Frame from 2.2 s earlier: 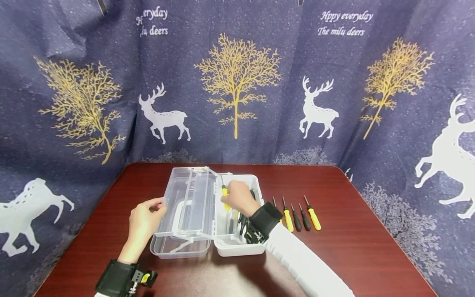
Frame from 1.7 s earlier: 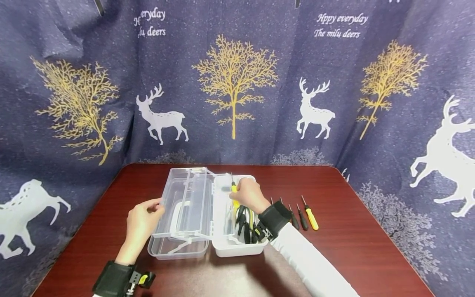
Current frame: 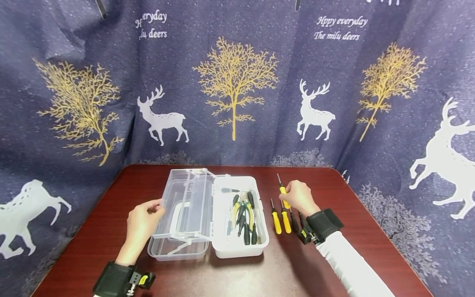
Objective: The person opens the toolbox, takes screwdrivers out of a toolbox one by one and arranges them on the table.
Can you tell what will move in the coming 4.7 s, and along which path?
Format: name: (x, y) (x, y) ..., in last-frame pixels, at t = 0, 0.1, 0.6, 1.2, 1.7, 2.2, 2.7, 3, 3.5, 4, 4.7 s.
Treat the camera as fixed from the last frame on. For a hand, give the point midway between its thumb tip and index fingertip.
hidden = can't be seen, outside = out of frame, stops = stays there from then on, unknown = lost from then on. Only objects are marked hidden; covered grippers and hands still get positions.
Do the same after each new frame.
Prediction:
yellow-handled screwdriver: (284, 192) (286, 192) (298, 194) (313, 195) (321, 197) (325, 199) (324, 205) (322, 209) (319, 212) stops
right hand: (285, 197) (288, 199) (300, 200) (314, 201) (323, 204) (329, 207) (327, 211) (326, 214) (323, 217) stops

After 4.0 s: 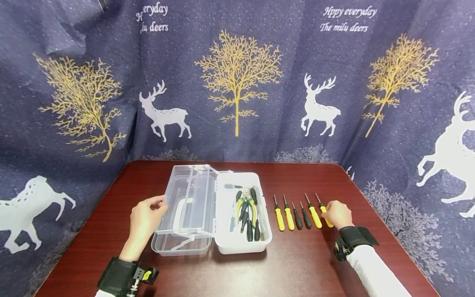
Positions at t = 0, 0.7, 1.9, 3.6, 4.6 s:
left hand: (162, 201) (162, 201) (162, 201) (163, 215) (162, 204)
right hand: (326, 215) (327, 215) (281, 220) (265, 234) (268, 237)

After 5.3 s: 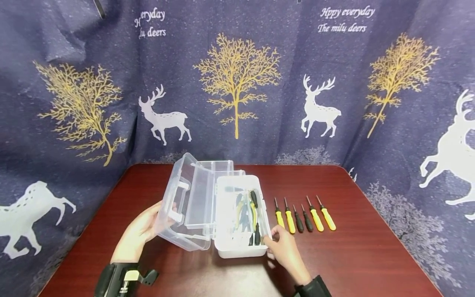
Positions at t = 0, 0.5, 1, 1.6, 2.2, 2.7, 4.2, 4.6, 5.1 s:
white plastic toolbox with clear lid: (218, 210) (222, 208) (229, 209) (233, 208) (236, 209) (238, 209) (243, 213) stops
right hand: (267, 240) (266, 230) (268, 234) (269, 234) (270, 235) (271, 234) (271, 240) stops

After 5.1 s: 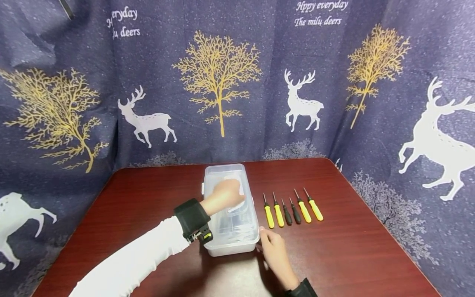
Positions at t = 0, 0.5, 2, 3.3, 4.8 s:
left hand: (239, 198) (240, 201) (206, 207) stops
right hand: (259, 236) (259, 236) (252, 196) (252, 193) (251, 199)

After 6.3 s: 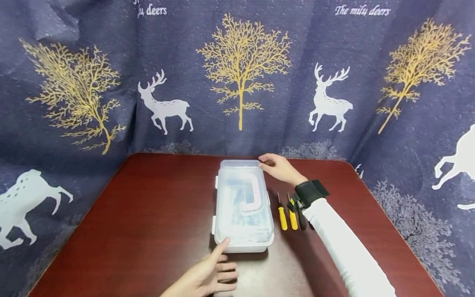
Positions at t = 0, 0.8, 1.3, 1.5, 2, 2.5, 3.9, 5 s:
white plastic toolbox with clear lid: (243, 206) (241, 206) (231, 204) (229, 202) (228, 193) (231, 192) (232, 195) (239, 174)
left hand: (224, 249) (237, 240) (215, 227) (207, 219) (195, 200) (191, 190) (191, 188) (201, 167)
right hand: (258, 163) (248, 164) (253, 165) (256, 167) (263, 171) (265, 180) (270, 194) (272, 169)

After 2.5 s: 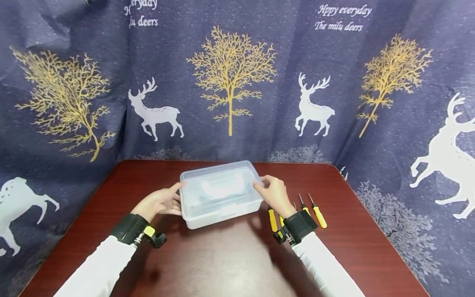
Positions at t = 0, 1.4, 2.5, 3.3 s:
white plastic toolbox with clear lid: (222, 195) (223, 197) (229, 178) hidden
left hand: (182, 195) (182, 192) (192, 172) unknown
right hand: (255, 182) (259, 196) (261, 172) unknown

